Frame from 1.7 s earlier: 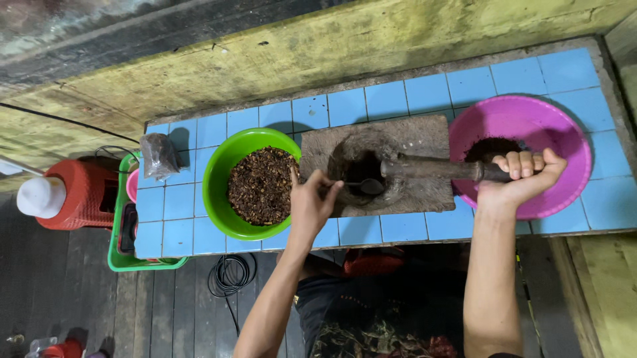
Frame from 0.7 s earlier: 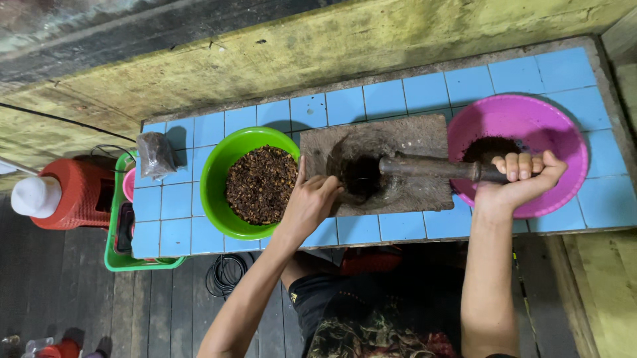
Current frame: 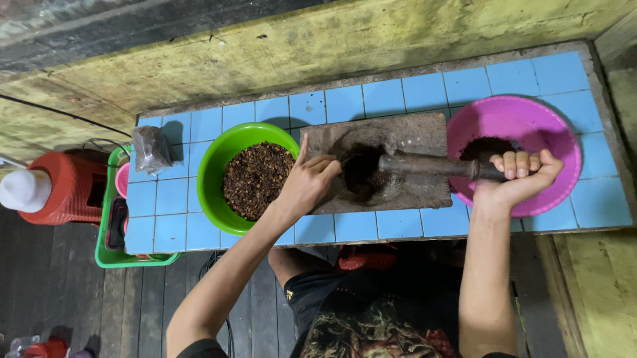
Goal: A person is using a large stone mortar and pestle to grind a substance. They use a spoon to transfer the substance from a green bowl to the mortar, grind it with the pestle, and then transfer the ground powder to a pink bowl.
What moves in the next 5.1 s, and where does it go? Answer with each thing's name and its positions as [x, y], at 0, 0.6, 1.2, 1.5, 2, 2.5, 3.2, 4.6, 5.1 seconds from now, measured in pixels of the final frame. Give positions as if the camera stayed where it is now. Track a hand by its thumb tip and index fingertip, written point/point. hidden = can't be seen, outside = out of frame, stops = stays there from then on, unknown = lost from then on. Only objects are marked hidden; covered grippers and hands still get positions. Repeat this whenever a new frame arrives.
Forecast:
metal spoon: [344, 171] [352, 179] hidden hidden hidden [357, 186] [341, 173] [348, 176] [334, 156]
left hand: [325, 167]/[333, 173] [343, 177]/[340, 182] [350, 194]/[362, 198] [346, 182]/[361, 182] [343, 182]/[355, 182] [351, 183]/[343, 189] [334, 170]/[323, 175] [338, 179]/[330, 184] [313, 165]/[306, 181]
right hand: [545, 155]/[533, 172] [541, 155]/[531, 170] [541, 155]/[530, 171] [544, 156]/[531, 172] [543, 156]/[531, 172] [540, 157]/[530, 171] [541, 158]/[529, 173] [540, 157]/[530, 173] [504, 139]/[492, 157]

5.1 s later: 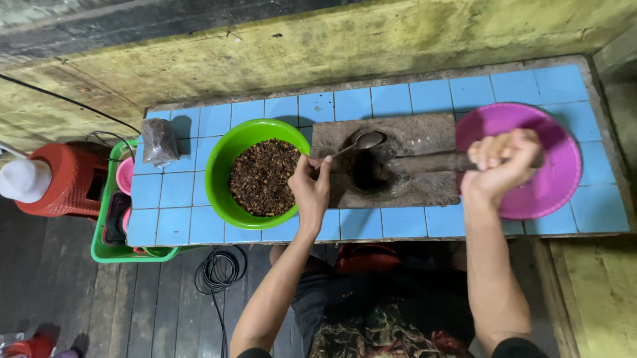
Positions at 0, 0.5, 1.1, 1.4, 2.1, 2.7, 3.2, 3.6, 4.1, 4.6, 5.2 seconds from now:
long dark pestle: [453, 161] [423, 147] [414, 152] [417, 151] [436, 154] [428, 155] [419, 152] [404, 156] [406, 155] stops
metal spoon: [348, 149] [344, 151] [340, 152] [339, 153] stops
right hand: [516, 136]/[505, 153] [457, 112]/[457, 132] [446, 118]/[445, 138] [451, 118]/[451, 141] [497, 124]/[492, 149] [468, 128]/[467, 154] [446, 118]/[446, 145] [422, 125]/[424, 149] [432, 127]/[432, 151] [441, 131]/[438, 155] [440, 126]/[439, 150]

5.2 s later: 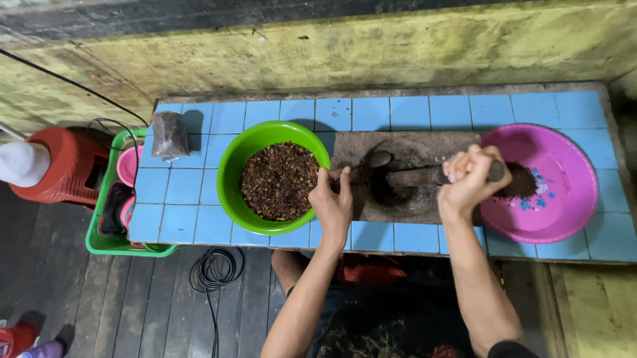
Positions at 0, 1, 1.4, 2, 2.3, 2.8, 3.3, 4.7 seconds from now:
long dark pestle: [438, 174] [426, 174] [440, 176] [444, 189] [452, 178] [436, 180] [423, 176] [443, 174]
right hand: [472, 147]/[470, 171] [450, 145]/[451, 169] [482, 154]/[478, 177] [486, 168]/[480, 190] [493, 154]/[492, 178] [461, 150]/[464, 174] [433, 150]/[436, 173] [470, 142]/[473, 170]

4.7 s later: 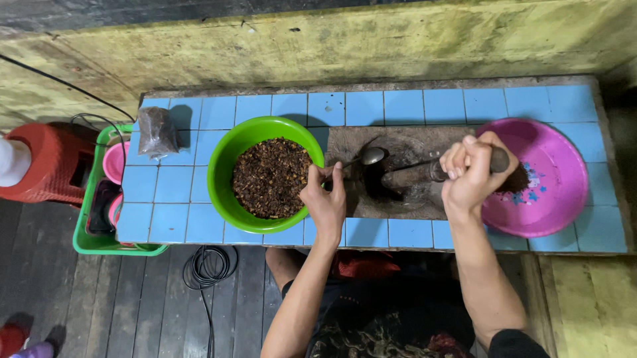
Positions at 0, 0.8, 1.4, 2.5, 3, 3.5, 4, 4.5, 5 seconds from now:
long dark pestle: [438, 170] [423, 167] [415, 165] [403, 166] [410, 166] [415, 165] [419, 162] [427, 161] [422, 167]
right hand: [465, 138]/[468, 166] [438, 131]/[441, 157] [416, 138]/[430, 161] [394, 153]/[397, 142] [398, 164]/[400, 142] [413, 130]/[413, 157] [428, 120]/[427, 155] [437, 126]/[440, 154] [430, 136]/[441, 164]

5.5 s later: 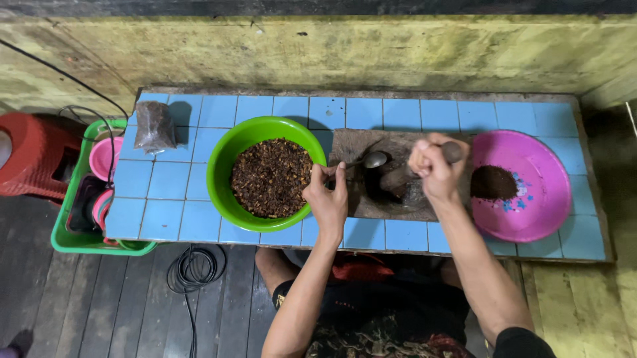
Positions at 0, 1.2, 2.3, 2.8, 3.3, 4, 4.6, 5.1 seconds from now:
long dark pestle: [414, 170] [410, 173] [418, 171] [422, 164] [423, 167] [432, 175] [431, 169] [431, 165]
right hand: [423, 143]/[430, 167] [395, 159]/[416, 158] [427, 138]/[423, 158] [428, 132]/[432, 161] [421, 144]/[434, 173] [443, 150]/[450, 175] [447, 138]/[453, 167] [438, 136]/[447, 166]

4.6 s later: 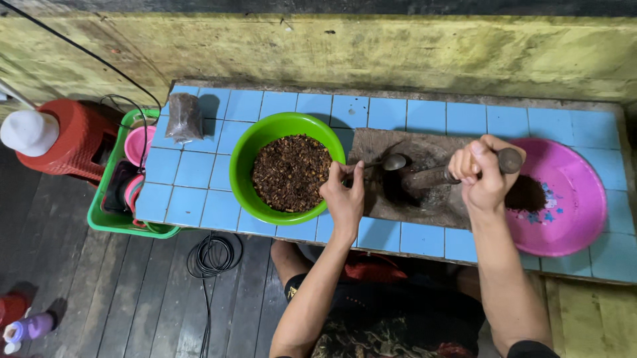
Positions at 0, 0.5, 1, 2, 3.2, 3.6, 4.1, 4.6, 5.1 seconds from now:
long dark pestle: [452, 174] [452, 169] [444, 173] [443, 175] [438, 175] [455, 172] [452, 179] [455, 192] [477, 164]
right hand: [470, 143]/[475, 174] [462, 141]/[468, 172] [457, 144]/[458, 171] [459, 143]/[462, 169] [446, 144]/[453, 167] [477, 141]/[481, 168] [479, 151]/[480, 171] [483, 163]/[483, 187] [516, 126]/[516, 155]

